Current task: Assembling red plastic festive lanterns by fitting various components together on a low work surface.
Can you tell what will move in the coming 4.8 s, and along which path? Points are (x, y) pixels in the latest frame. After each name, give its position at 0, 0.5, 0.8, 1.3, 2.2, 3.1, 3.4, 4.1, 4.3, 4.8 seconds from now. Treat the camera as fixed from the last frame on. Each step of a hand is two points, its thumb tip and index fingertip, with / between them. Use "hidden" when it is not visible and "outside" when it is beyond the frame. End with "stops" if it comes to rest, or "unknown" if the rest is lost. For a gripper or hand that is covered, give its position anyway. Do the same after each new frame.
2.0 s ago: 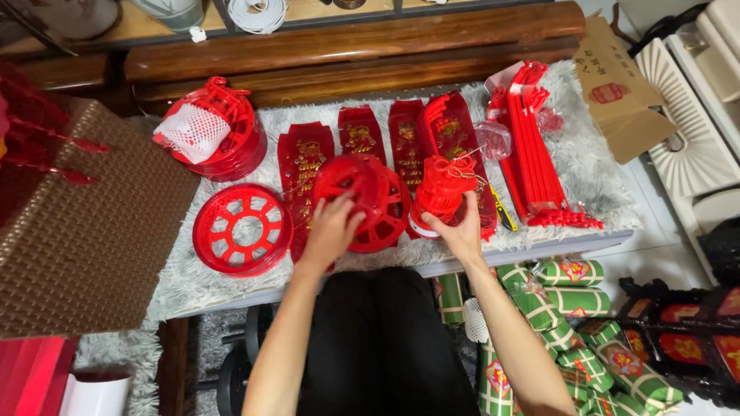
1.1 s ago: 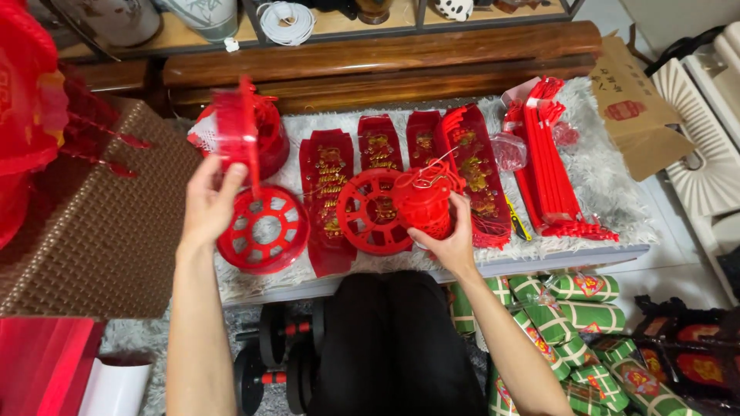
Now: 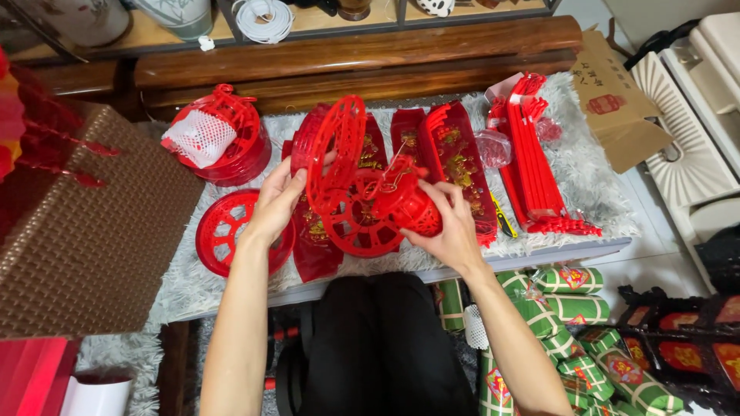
small red three-spoke lantern cap ring: (331, 150) (327, 156) (320, 157) (317, 155) (350, 192) (350, 192) (350, 192) hidden hidden hidden
large red spoked lantern drum: (235, 231) (235, 231) (235, 231) (235, 231) (235, 231) (300, 175) (298, 177) (322, 192) (342, 200) (322, 176)
red lattice cylinder with white band: (405, 202) (410, 232) (416, 221) (416, 198) (457, 185) (428, 199) (424, 220) (430, 215) (417, 194) (429, 216)
left hand: (314, 166)/(321, 142) (300, 167)/(316, 147) (277, 162)/(292, 148) (285, 163)/(289, 139) (333, 227)/(310, 200) (278, 186)/(276, 163) (287, 186)/(293, 182) (269, 188)/(292, 187) (293, 203)/(315, 198) (279, 177)/(288, 169)
right hand: (404, 234)/(420, 183) (424, 228)/(404, 196) (433, 201)/(403, 199) (409, 212)/(427, 167) (441, 204)/(469, 171) (413, 229)/(441, 183) (425, 255)/(426, 194) (440, 226)/(418, 176) (418, 199)/(407, 152) (405, 238)/(396, 200)

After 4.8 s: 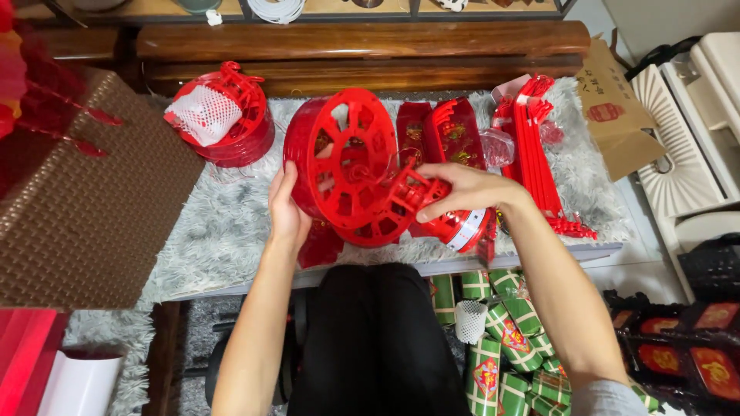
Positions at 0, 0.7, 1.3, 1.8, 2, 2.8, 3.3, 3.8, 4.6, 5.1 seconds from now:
small red three-spoke lantern cap ring: hidden hidden hidden hidden hidden (361, 174) (444, 128) (455, 124) stops
large red spoked lantern drum: (341, 159) (372, 173) (374, 187) (369, 194) (360, 194) (268, 164) (268, 160) (287, 158) (289, 163) (296, 166)
red lattice cylinder with white band: (439, 208) (425, 206) (433, 222) (386, 172) (375, 157) (248, 124) (246, 127) (267, 123) (271, 115) (282, 119)
left hand: (290, 159)/(298, 152) (336, 194)/(345, 181) (369, 227)/(345, 174) (336, 200)/(328, 189) (327, 202)/(322, 195) (222, 192)/(222, 186) (224, 189)/(225, 184) (248, 186)/(246, 182) (244, 188)/(244, 181) (254, 190)/(251, 185)
right hand: (416, 228)/(406, 191) (414, 236)/(420, 181) (393, 222)/(412, 186) (390, 102)/(391, 134) (393, 108)/(393, 126) (374, 202)/(374, 195) (447, 154)/(448, 142) (433, 180)/(426, 174) (395, 204)/(392, 213) (406, 185)/(401, 193)

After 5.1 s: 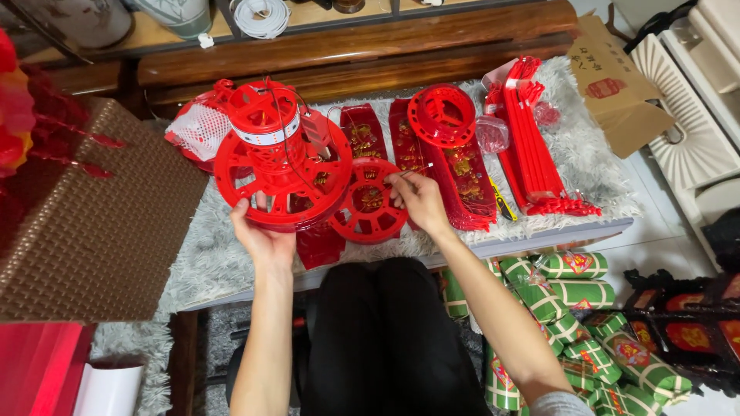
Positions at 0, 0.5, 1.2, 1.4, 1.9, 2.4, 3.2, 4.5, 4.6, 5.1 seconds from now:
large red spoked lantern drum: (283, 170) (286, 168) (293, 166) (293, 167) (300, 173) (305, 174) (299, 156) (332, 179) stops
red lattice cylinder with white band: (268, 127) (273, 124) (280, 126) (282, 127) (290, 132) (311, 135) (388, 160) (423, 178) stops
left hand: (246, 197)/(246, 193) (249, 194)/(249, 186) (257, 192)/(255, 189) (258, 194)/(255, 189) (265, 199)/(264, 193) (274, 198)/(272, 193) (324, 195)/(279, 173) (353, 242)/(313, 220) (357, 243)/(316, 221) (359, 232)/(312, 198)
right hand: (393, 178)/(389, 187) (395, 169)/(390, 181) (387, 177)/(391, 196) (386, 179)/(391, 198) (380, 186)/(383, 199) (380, 156)/(376, 139) (380, 175)/(397, 150) (425, 203)/(434, 172) (425, 204)/(431, 176) (408, 206)/(426, 176)

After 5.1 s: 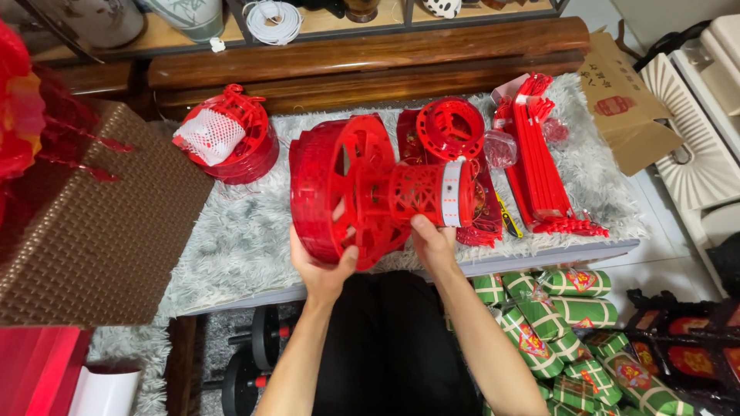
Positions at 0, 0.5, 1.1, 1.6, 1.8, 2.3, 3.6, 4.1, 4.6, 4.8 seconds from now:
large red spoked lantern drum: (343, 192) (341, 189) (336, 189) (340, 188) (354, 192) (371, 214) (371, 208) (370, 213) (370, 213) (364, 212)
red lattice cylinder with white band: (425, 193) (413, 176) (398, 169) (388, 151) (370, 153) (379, 185) (398, 149) (385, 129) (384, 172) (382, 185)
left hand: (364, 246)/(317, 209) (339, 233)/(305, 207) (327, 236)/(318, 226) (326, 225)/(317, 220) (329, 214)/(333, 211) (336, 221)/(340, 220) (347, 226)/(318, 203) (376, 190)/(372, 181) (351, 217)/(340, 196) (350, 226)/(344, 211)
right hand: (413, 218)/(432, 189) (364, 218)/(387, 177) (347, 208)/(374, 175) (340, 190)/(384, 145) (339, 203)/(382, 145) (401, 201)/(406, 183) (375, 150)/(422, 122) (359, 143)/(414, 95) (362, 185)/(408, 149) (360, 199)/(406, 164)

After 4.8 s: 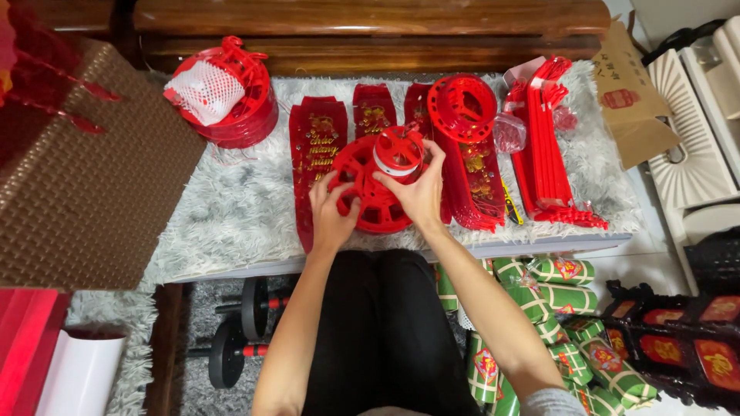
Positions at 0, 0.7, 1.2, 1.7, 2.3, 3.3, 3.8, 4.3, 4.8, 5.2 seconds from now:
red lattice cylinder with white band: (395, 159) (384, 162) (379, 162) (380, 162) (386, 167) (385, 168) (385, 169) (384, 171) stops
left hand: (357, 201)/(351, 185) (375, 202)/(359, 182) (371, 202)/(357, 181) (372, 202)/(358, 181) (373, 203)/(360, 182) (366, 197)/(360, 182) (365, 197)/(326, 158) (366, 195)/(356, 175) (366, 198)/(355, 177) (360, 199)/(338, 175)
right hand: (375, 173)/(426, 140) (423, 181)/(424, 157) (396, 200)/(400, 179) (394, 202)/(401, 180) (398, 199)/(402, 187) (393, 184)/(410, 184) (394, 190)/(407, 188) (396, 195)/(410, 187) (395, 198)/(410, 185) (389, 197)/(408, 184)

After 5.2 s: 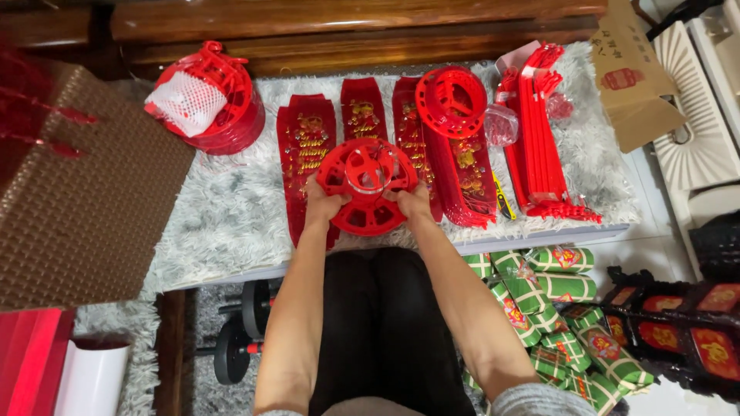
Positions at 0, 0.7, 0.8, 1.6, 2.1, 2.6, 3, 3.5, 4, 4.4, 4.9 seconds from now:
large red spoked lantern drum: (367, 187) (375, 178) (373, 180) (369, 177) (374, 176) (367, 174) (365, 173) (365, 177) (368, 181) (363, 171) (363, 180)
red lattice cylinder with white band: (369, 171) (377, 158) (378, 156) (373, 162) (349, 173) (377, 174) (372, 179) (366, 174) (368, 164) (360, 155) (360, 163)
left hand: (349, 197)/(327, 173) (356, 188)/(323, 187) (361, 195)/(321, 187) (366, 192)/(326, 160) (364, 196)/(327, 162) (367, 195)/(328, 160) (366, 199)/(327, 165) (365, 198)/(324, 164) (362, 196)/(314, 162) (358, 186)/(328, 147) (347, 191)/(305, 150)
right hand: (376, 195)/(396, 181) (392, 173)/(408, 143) (394, 170)/(405, 143) (378, 197)/(394, 171) (372, 205)/(388, 167) (379, 207)/(398, 164) (379, 201)/(396, 171) (366, 212)/(392, 173) (408, 157)/(411, 141) (403, 178)/(406, 170) (395, 178)/(400, 163)

